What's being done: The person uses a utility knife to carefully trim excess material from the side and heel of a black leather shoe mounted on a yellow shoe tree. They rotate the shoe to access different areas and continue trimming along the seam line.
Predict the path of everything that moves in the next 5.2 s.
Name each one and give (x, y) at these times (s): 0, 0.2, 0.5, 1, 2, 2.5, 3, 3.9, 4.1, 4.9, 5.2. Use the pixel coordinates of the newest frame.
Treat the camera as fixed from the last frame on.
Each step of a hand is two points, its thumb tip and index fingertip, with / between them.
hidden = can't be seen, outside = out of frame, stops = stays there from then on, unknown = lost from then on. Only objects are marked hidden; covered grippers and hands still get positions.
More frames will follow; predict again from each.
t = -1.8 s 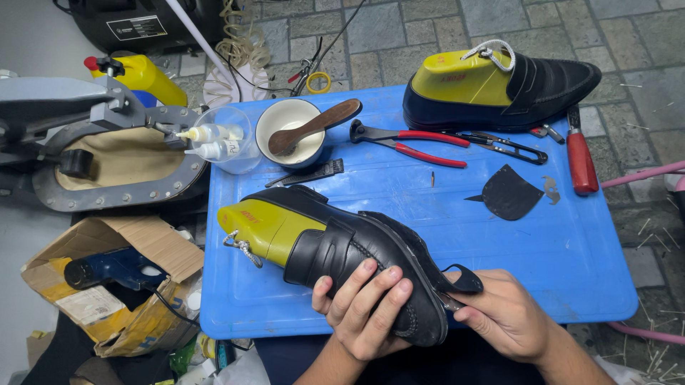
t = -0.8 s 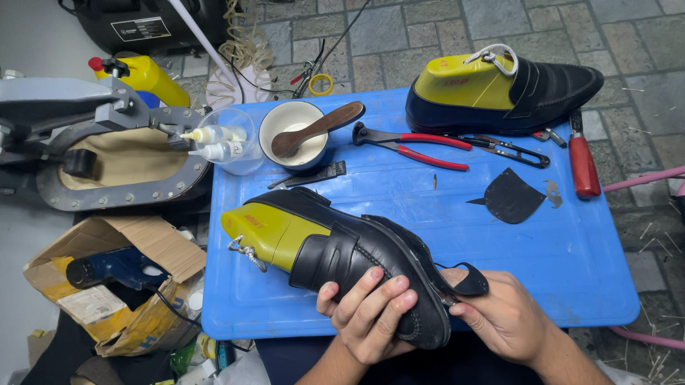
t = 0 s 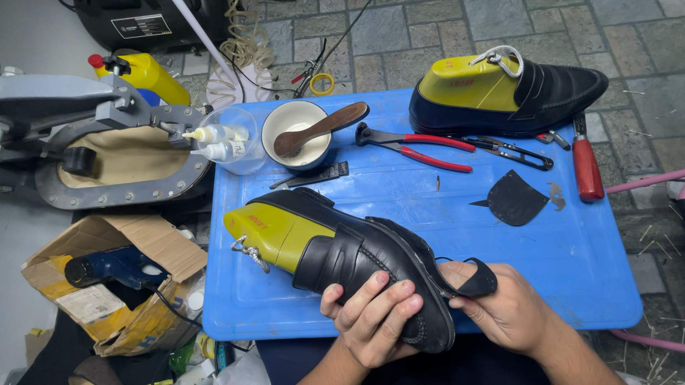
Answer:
red and black utility knife: (451, 295) (450, 294) (449, 291) (447, 287) (441, 287) (443, 277) (446, 267) (439, 263) (438, 262) hidden hidden
long black strip of excess sole material: (478, 282) (482, 283) (488, 286) (493, 288) (491, 291) (486, 285) (496, 269) (492, 270) stops
left hand: (436, 334)/(417, 296) (437, 335)/(417, 295) (436, 335)/(419, 296) (435, 338)/(419, 299) (370, 334)/(369, 237) (345, 313)/(345, 218) (333, 310)/(350, 204) (333, 304)/(351, 204) (332, 307)/(350, 205) (333, 308)/(354, 210) (332, 309)/(353, 212)
right hand: (450, 300)/(437, 269) (450, 300)/(437, 267) (450, 298)/(437, 267) (448, 295)/(430, 268) (445, 294)/(431, 264) (455, 293)/(423, 259) (448, 275)/(432, 254) (440, 275)/(429, 249) (437, 272)/(424, 248) (428, 265)/(409, 240) (424, 261)/(407, 238)

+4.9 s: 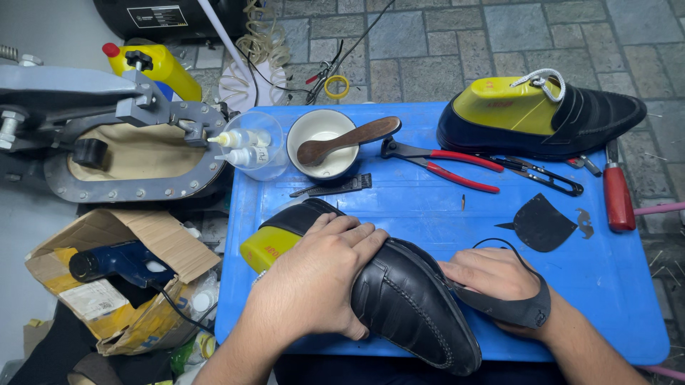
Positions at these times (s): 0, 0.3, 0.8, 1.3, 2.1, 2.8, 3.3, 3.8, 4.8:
black leather loafer on yellow shoe tree: (364, 278) (362, 279) (360, 280) (353, 277) (350, 272) (350, 271) (349, 270) (349, 269) (381, 288)
red and black utility knife: hidden hidden hidden (463, 262) (449, 248) (447, 245) (448, 246) (446, 247) (479, 269)
long black strip of excess sole material: (524, 312) (524, 312) (521, 315) (512, 319) (500, 307) (500, 307) (499, 312) (498, 316) (528, 350)
left hand: (356, 336)/(382, 233) (356, 337)/(382, 236) (353, 335)/(380, 238) (354, 326)/(377, 241) (354, 326)/(374, 238) (354, 329)/(375, 237) (352, 328)/(373, 236) (364, 331)/(375, 233) (379, 258)/(326, 196)
right hand: (454, 294)/(436, 267) (451, 290)/(434, 264) (446, 289)/(427, 263) (439, 287)/(420, 261) (436, 280)/(413, 256) (434, 276)/(408, 251) (431, 276)/(404, 249) (429, 277)/(403, 247) (461, 292)/(440, 264)

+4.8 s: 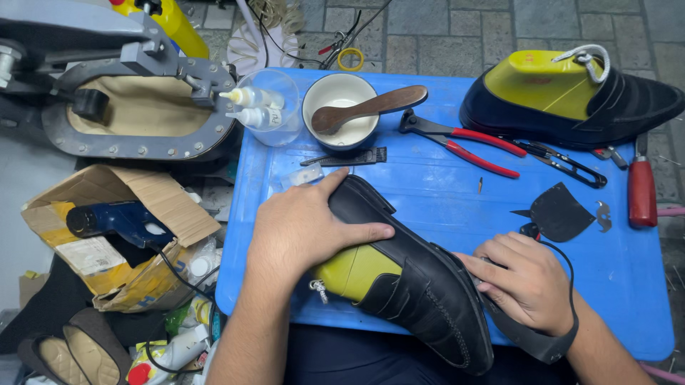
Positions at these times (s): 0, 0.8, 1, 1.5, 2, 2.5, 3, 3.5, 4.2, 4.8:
red and black utility knife: (497, 260) (494, 252) (492, 250) (490, 244) (484, 238) (481, 234) (475, 230) (467, 227) (486, 228) (458, 233)
long black strip of excess sole material: (544, 346) (551, 340) (550, 338) (557, 332) (565, 324) (566, 321) (564, 314) (559, 305) (562, 309) (549, 308)
right hand: (475, 282)/(454, 252) (471, 278)/(449, 246) (468, 274)/(446, 243) (468, 270)/(438, 240) (466, 266)/(435, 240) (462, 261)/(433, 238) (456, 258)/(428, 236) (450, 255)/(422, 233) (457, 257)/(449, 215) (438, 246)/(428, 241)

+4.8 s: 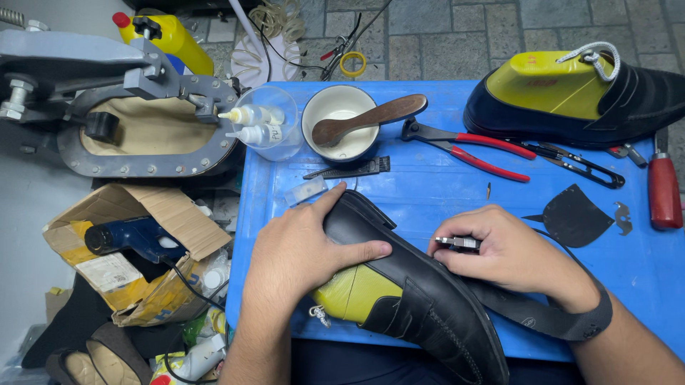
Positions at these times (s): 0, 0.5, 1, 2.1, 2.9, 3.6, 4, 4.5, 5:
black leather loafer on yellow shoe tree: (404, 283) (399, 286) (402, 288) (450, 265) (401, 284) (375, 317) (394, 319) (407, 303) (413, 306)
red and black utility knife: (462, 245) (469, 225) (551, 215) hidden (643, 384) (534, 357) (542, 354) (557, 327) (567, 338)
long black strip of excess sole material: (561, 324) (554, 321) (637, 344) hidden hidden hidden hidden hidden hidden
left hand: (390, 256)/(337, 185) (383, 258)/(336, 182) (380, 255)/(325, 193) (412, 192)/(372, 156) (309, 256)/(306, 243) (315, 305)/(306, 285) (444, 369)/(432, 296) (458, 377)/(452, 264) (462, 379)/(452, 270)
right hand: (442, 259)/(432, 253) (440, 232)/(441, 224) (525, 243)/(536, 215) outside/(605, 381) outside/(637, 355) outside/(497, 352) outside/(508, 346) (531, 357)/(521, 324) (543, 369)/(530, 339)

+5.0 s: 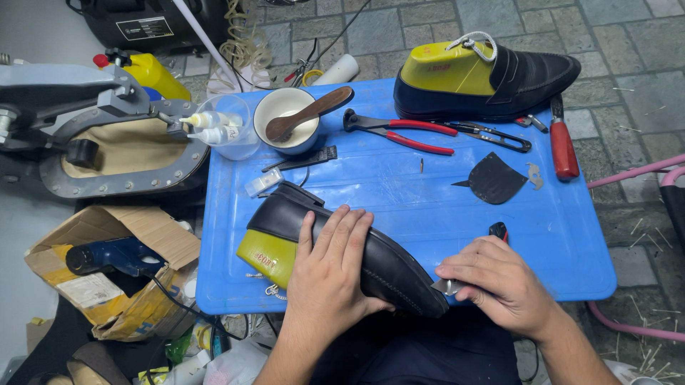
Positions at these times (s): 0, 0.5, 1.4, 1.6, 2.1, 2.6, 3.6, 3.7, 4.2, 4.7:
red and black utility knife: (469, 265) (466, 264) (464, 257) (463, 255) (462, 252) (460, 248) (454, 241) (454, 241) (451, 239) (449, 236)
right hand: (454, 295)/(440, 270) (449, 290)/(438, 264) (444, 282)/(433, 258) (443, 280)/(432, 256) (443, 277)/(431, 254) (442, 274)/(428, 251) (436, 267)/(422, 245) (436, 267)/(422, 245) (434, 265)/(419, 244) (430, 263)/(414, 240)

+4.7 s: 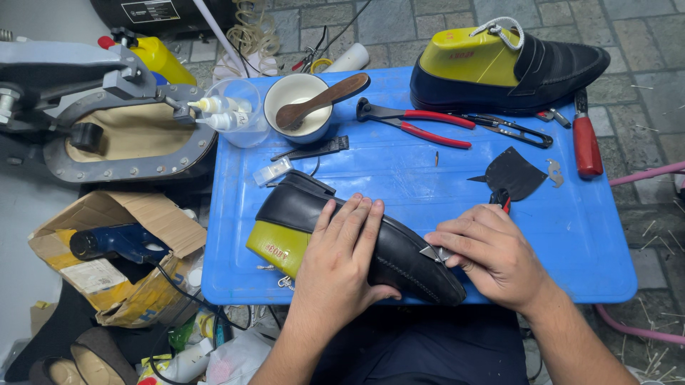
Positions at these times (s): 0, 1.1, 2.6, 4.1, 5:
black leather loafer on yellow shoe tree: (352, 240) (350, 239) (347, 236) (344, 238) (341, 231)
red and black utility knife: (466, 232) (456, 223) (441, 214) (431, 206) (426, 198)
left hand: (393, 299)/(379, 202) (392, 298)/(376, 200) (387, 297)/(372, 199) (369, 290)/(338, 189) (364, 287)/(338, 187)
right hand: (445, 259)/(429, 235) (438, 251)/(421, 229) (425, 240)/(409, 220) (419, 235)/(399, 217) (414, 229)/(394, 211)

